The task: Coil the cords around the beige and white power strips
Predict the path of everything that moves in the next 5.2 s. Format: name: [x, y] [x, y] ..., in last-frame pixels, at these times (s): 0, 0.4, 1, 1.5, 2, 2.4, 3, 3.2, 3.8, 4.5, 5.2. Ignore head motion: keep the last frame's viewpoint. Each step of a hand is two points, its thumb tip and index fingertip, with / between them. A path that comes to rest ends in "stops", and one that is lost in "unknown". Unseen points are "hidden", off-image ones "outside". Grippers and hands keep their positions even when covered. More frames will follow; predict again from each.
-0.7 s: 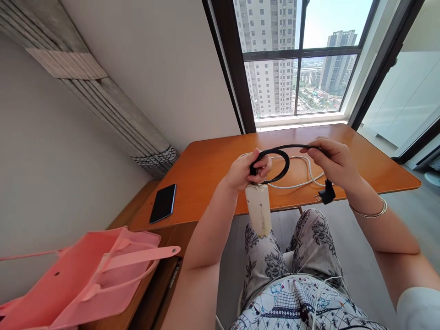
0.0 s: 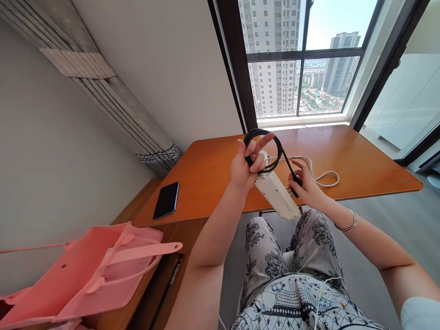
beige power strip with black cord: [277, 195] [272, 183] [276, 175] [278, 183] [287, 195] [285, 192] [274, 198] [273, 197] [279, 201] [300, 163] [298, 160]
left hand: [236, 129]/[249, 156] [256, 135]/[262, 158] [270, 150]/[274, 165] [264, 145]/[268, 166] [260, 151]/[272, 170] [276, 181]/[276, 168] [268, 165]/[270, 166] [267, 159]/[271, 161] [262, 151]/[257, 154] [274, 167]/[282, 166] [287, 176]/[285, 165]
right hand: [290, 180]/[289, 160] [286, 188]/[280, 181] [279, 206]/[273, 172] [281, 194]/[273, 188] [272, 186]/[279, 181] [274, 180]/[282, 182] [294, 160]/[286, 159] [293, 159]/[285, 159] [286, 209]/[278, 184] [304, 161]/[291, 163] [302, 156]/[299, 157]

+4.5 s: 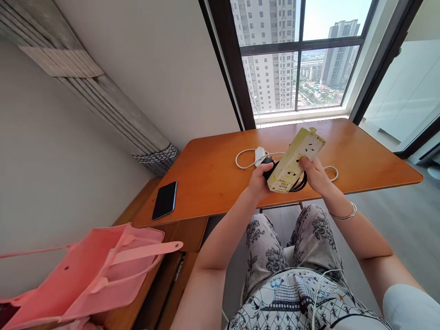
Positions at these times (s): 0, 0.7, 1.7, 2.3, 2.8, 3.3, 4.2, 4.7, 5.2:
beige power strip with black cord: [296, 159] [295, 156] [326, 132] stops
left hand: [271, 164]/[279, 163] [285, 173]/[283, 161] [272, 172]/[275, 168] [274, 175]/[277, 175] [275, 177]/[278, 178] [275, 177]/[278, 178] [275, 176]/[278, 177] [274, 175]/[277, 173] [256, 166]/[259, 165]
right hand: [301, 158]/[288, 159] [300, 152]/[297, 153] [330, 133]/[327, 134] [333, 126]/[332, 128] [330, 132]/[338, 134] [324, 141]/[325, 140] [323, 147]/[324, 142] [290, 176]/[287, 173] [287, 188]/[282, 186]

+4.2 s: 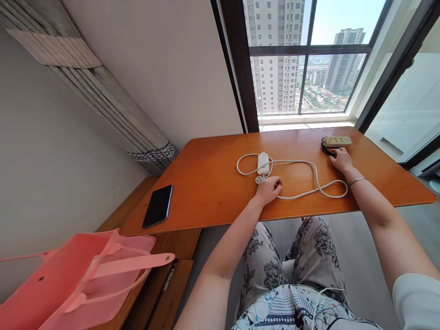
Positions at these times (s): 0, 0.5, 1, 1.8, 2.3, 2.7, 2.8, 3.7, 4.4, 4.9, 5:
white power strip with white cord: [263, 163] [263, 163] [263, 164] [272, 175] [280, 189] [259, 202] [252, 195] [224, 179] [234, 180] [228, 182] [227, 181]
left hand: [278, 185]/[282, 186] [278, 183]/[281, 182] [259, 173]/[262, 172] [275, 180]/[283, 175] [275, 147]/[278, 156] [238, 152]/[245, 166] [221, 147]/[232, 160] [181, 147]/[190, 157] [201, 151]/[208, 161] [194, 155]/[200, 165] [191, 155]/[198, 165]
right hand: [329, 156]/[330, 150] [296, 186]/[291, 183] [291, 199]/[286, 196] [306, 180]/[307, 183] [311, 172]/[310, 161] [308, 181]/[310, 177] [312, 182]/[314, 179] [385, 147]/[381, 151] [289, 193]/[283, 182] [309, 186]/[314, 190] [322, 185]/[327, 190]

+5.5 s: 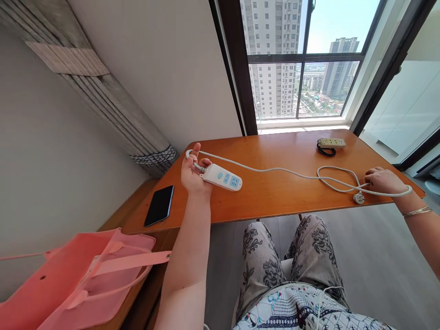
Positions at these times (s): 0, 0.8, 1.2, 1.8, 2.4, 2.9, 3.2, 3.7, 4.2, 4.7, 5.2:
white power strip with white cord: [223, 178] [239, 183] [242, 193] [258, 198] [264, 210] [262, 191] [259, 207] [255, 222] [261, 230] [273, 239] [277, 228]
left hand: [190, 156]/[193, 162] [225, 157]/[224, 163] [235, 160]/[240, 160] [258, 174]/[260, 176] [249, 177]/[254, 183] [262, 171]/[272, 168] [278, 176]/[284, 175] [287, 188]/[277, 200] [288, 204]/[280, 209] [283, 186]/[283, 197] [254, 167]/[257, 184]
right hand: [365, 185]/[366, 186] [330, 214]/[308, 189] [343, 152]/[326, 159] [315, 170]/[306, 171] [277, 179]/[271, 173] [279, 189]/[271, 184] [275, 198]/[268, 199] [281, 194]/[273, 181] [288, 199]/[283, 195] [288, 183]/[283, 179] [297, 185]/[291, 175]

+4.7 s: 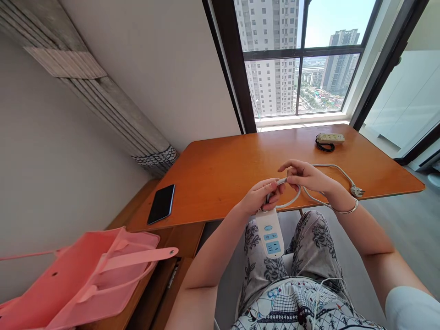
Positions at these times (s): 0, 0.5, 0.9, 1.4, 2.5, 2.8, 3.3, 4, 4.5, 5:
white power strip with white cord: [270, 233] [274, 223] [265, 203] [266, 206] [275, 235] [276, 236] [275, 236] [272, 238] [274, 235] [274, 242]
left hand: [279, 181]/[280, 192] [250, 163]/[253, 180] [231, 159]/[246, 172] [259, 174]/[261, 180] [261, 170]/[265, 187] [265, 173]/[268, 188] [268, 184]/[270, 191] [264, 172]/[270, 189] [265, 173]/[274, 189] [268, 175]/[273, 193]
right hand: [284, 179]/[280, 175] [295, 180]/[289, 171] [306, 191]/[296, 181] [283, 203]/[279, 204] [288, 173]/[284, 179] [291, 169]/[287, 179] [291, 168]/[294, 183] [289, 169]/[294, 185] [290, 167]/[290, 185] [289, 169]/[294, 186]

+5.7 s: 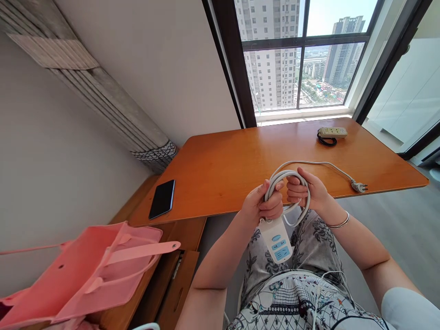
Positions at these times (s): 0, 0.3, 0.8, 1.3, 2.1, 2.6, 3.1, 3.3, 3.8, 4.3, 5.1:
white power strip with white cord: [276, 240] [274, 235] [277, 226] [278, 221] [267, 200] [261, 191] [256, 191] [263, 218] [274, 248] [277, 251] [262, 196]
left hand: [268, 173]/[275, 192] [261, 168]/[266, 187] [264, 168]/[273, 185] [248, 162]/[258, 182] [243, 162]/[254, 178] [250, 178]/[259, 174] unknown
right hand: [292, 165]/[297, 184] [294, 170]/[284, 180] [295, 166]/[290, 179] [282, 187]/[277, 193] [290, 195]/[280, 187] [277, 216]/[269, 185] [286, 204]/[272, 199] [280, 199]/[272, 200] [290, 196]/[275, 194] [302, 178]/[290, 176] [302, 191]/[290, 180]

